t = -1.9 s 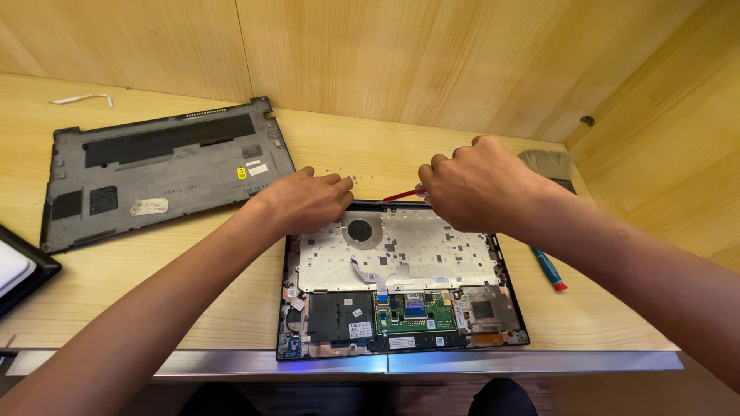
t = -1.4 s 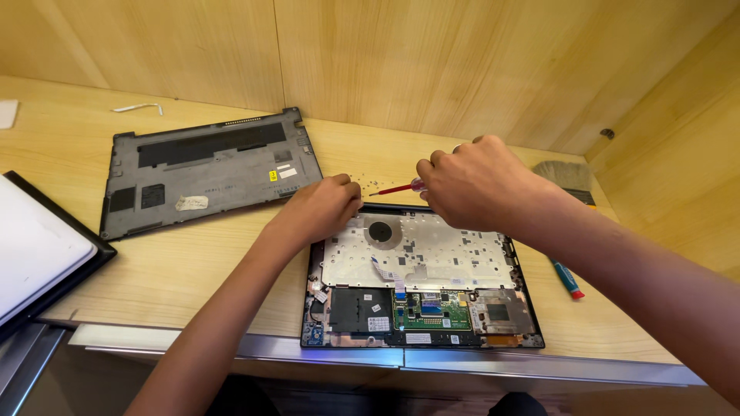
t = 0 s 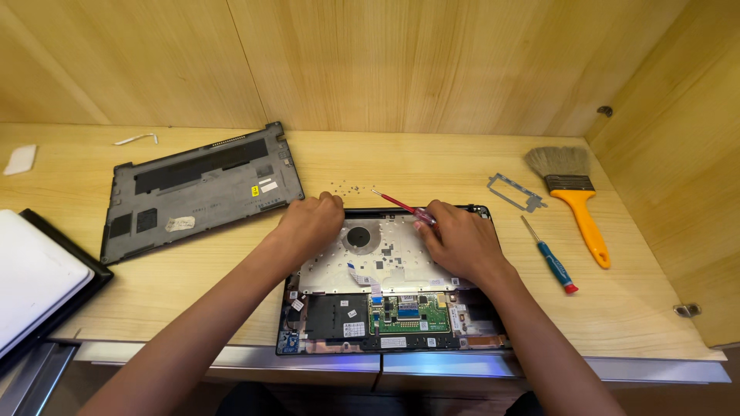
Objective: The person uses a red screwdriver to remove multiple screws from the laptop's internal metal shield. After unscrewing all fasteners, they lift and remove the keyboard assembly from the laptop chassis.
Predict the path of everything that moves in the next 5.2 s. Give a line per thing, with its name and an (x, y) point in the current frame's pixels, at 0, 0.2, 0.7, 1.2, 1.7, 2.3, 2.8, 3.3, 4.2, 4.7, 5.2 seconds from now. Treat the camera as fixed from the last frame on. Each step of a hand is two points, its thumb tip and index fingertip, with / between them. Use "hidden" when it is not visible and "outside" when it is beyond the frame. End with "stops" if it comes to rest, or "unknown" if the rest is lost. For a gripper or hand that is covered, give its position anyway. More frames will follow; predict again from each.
red screwdriver: (414, 211) (418, 210) (423, 210) (422, 212) (434, 203) (454, 192) (447, 197) (448, 197) (460, 196) (514, 244) (508, 245)
left hand: (325, 217)/(328, 215) (333, 209)/(323, 210) (324, 219)/(328, 221) (331, 210)/(333, 208) (374, 182)/(367, 182) (369, 159)/(366, 158) (314, 256)/(322, 245) (327, 300)/(322, 237) (326, 285)/(323, 244) (324, 283)/(324, 246) (325, 279)/(323, 244)
right hand: (421, 226)/(431, 221) (427, 223)/(433, 222) (429, 224)/(439, 223) (428, 226)/(436, 225) (439, 219)/(448, 217) (456, 208)/(465, 206) (450, 215)/(459, 211) (450, 210)/(459, 213) (462, 211)/(471, 212) (489, 291)/(504, 249) (487, 263)/(501, 250)

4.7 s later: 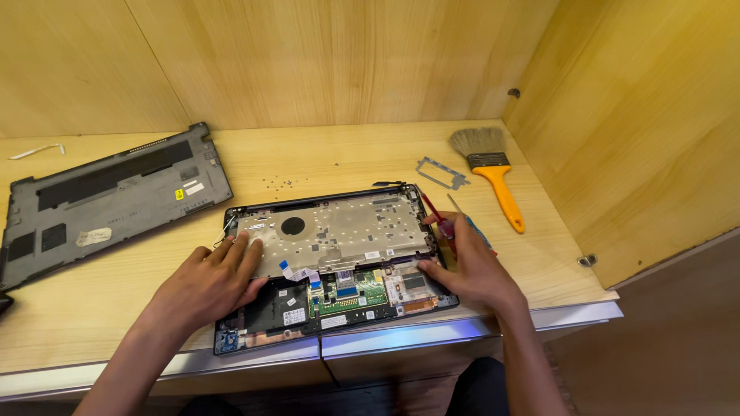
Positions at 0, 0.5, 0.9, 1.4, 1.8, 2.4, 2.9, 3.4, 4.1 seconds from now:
red screwdriver: (441, 220) (437, 221) (443, 219) (438, 237) (435, 232) (450, 235) (336, 202) (274, 191) (270, 189)
left hand: (263, 279)/(259, 242) (263, 275)/(259, 241) (262, 273)/(259, 240) (263, 296)/(249, 238) (263, 300)/(237, 239) (260, 248)/(263, 245) (253, 273)/(256, 261) (248, 273)/(252, 244) (248, 274)/(252, 243)
right hand: (421, 267)/(432, 225) (420, 241)/(431, 227) (421, 240)/(438, 234) (425, 262)/(437, 251) (421, 271)/(439, 246) (425, 267)/(440, 242) (346, 215)/(350, 202) (275, 187)/(298, 181) (271, 185)/(291, 178)

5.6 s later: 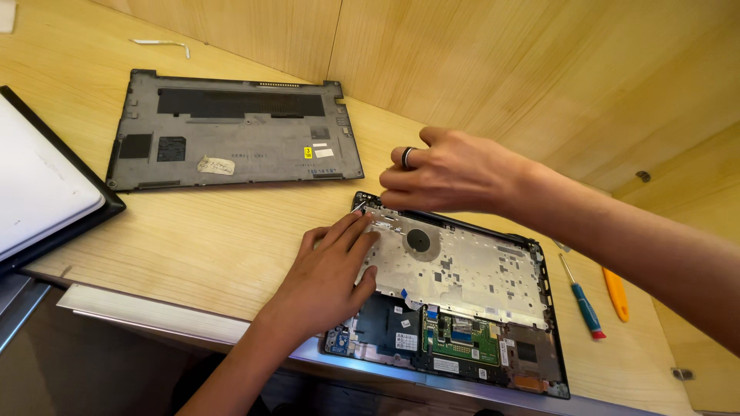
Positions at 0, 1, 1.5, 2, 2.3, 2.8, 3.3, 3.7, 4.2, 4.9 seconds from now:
red screwdriver: hidden (398, 196) (402, 192) (397, 192) (398, 192) (391, 194) (383, 203) (389, 201) (383, 203) (393, 196)
right hand: (401, 180)/(406, 188) (421, 174)/(401, 176) (429, 176)/(437, 179) (422, 175)/(433, 184) (419, 176)/(436, 180) (413, 178)/(409, 174) (401, 192)/(398, 188) (398, 181)/(396, 187) (390, 200)/(419, 184) (415, 193)/(389, 171)

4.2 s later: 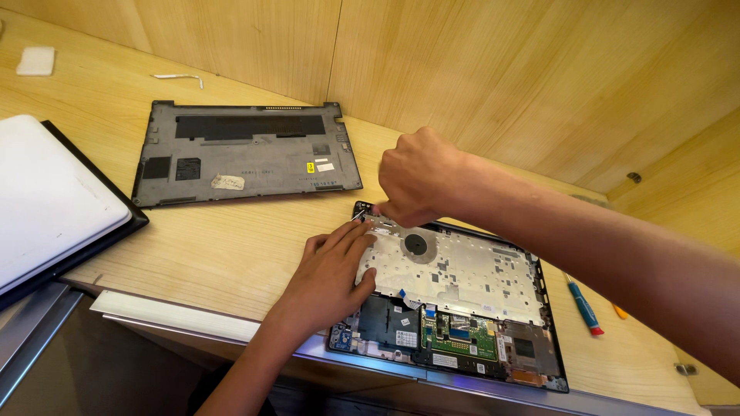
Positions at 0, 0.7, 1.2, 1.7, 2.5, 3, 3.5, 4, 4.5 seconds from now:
red screwdriver: (379, 209) (388, 202) (391, 200) (444, 181) (584, 259) (570, 249) (520, 281) (517, 293) (545, 325)
left hand: (373, 274)/(375, 241) (373, 272)/(375, 240) (362, 243)/(369, 222) (382, 206)/(386, 188) (432, 180)/(431, 184) (424, 214)/(422, 196) (389, 295)/(389, 240) (386, 273)/(386, 239) (385, 291)/(377, 222)
right hand: (386, 206)/(412, 190) (408, 198)/(384, 180) (406, 196)/(404, 178) (468, 189)/(471, 180) (603, 280)/(597, 264) (574, 273)/(588, 274) (517, 317)/(532, 297) (507, 312)/(524, 295) (523, 321)/(541, 311)

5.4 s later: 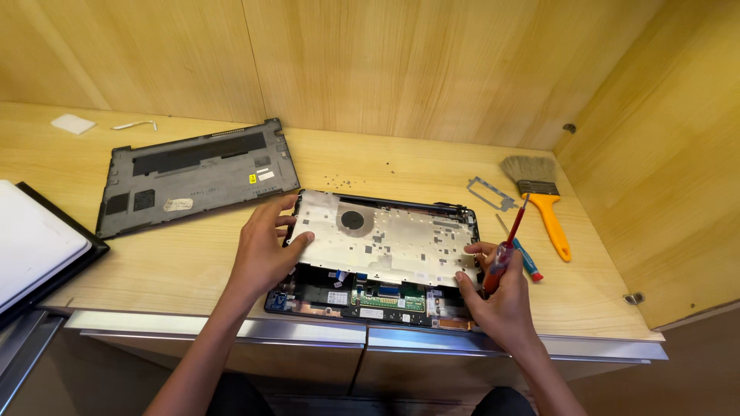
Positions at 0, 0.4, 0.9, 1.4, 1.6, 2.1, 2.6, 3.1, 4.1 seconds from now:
red screwdriver: (506, 246) (535, 240) (543, 328) (516, 356) (519, 357) (512, 196) (469, 201) (447, 225) (418, 249)
keyboard assembly with silver backplate: (386, 240) (389, 231) (388, 311) (386, 328) (385, 329) (394, 229) (382, 229) (382, 234) (383, 218)
left hand: (311, 236)/(297, 199) (309, 232)/(306, 198) (294, 330)/(311, 307) (356, 403)/(343, 310) (365, 377)/(358, 312) (372, 206)/(362, 186) (383, 296)/(384, 281) (376, 293)/(376, 289) (370, 244)/(370, 229)
right hand: (460, 274)/(487, 266) (470, 257)/(508, 250) (481, 342)/(512, 335) (477, 354)/(496, 365) (476, 355)/(498, 363) (470, 217)/(492, 217) (453, 230)/(475, 222) (426, 265)/(449, 244) (419, 253)/(431, 248)

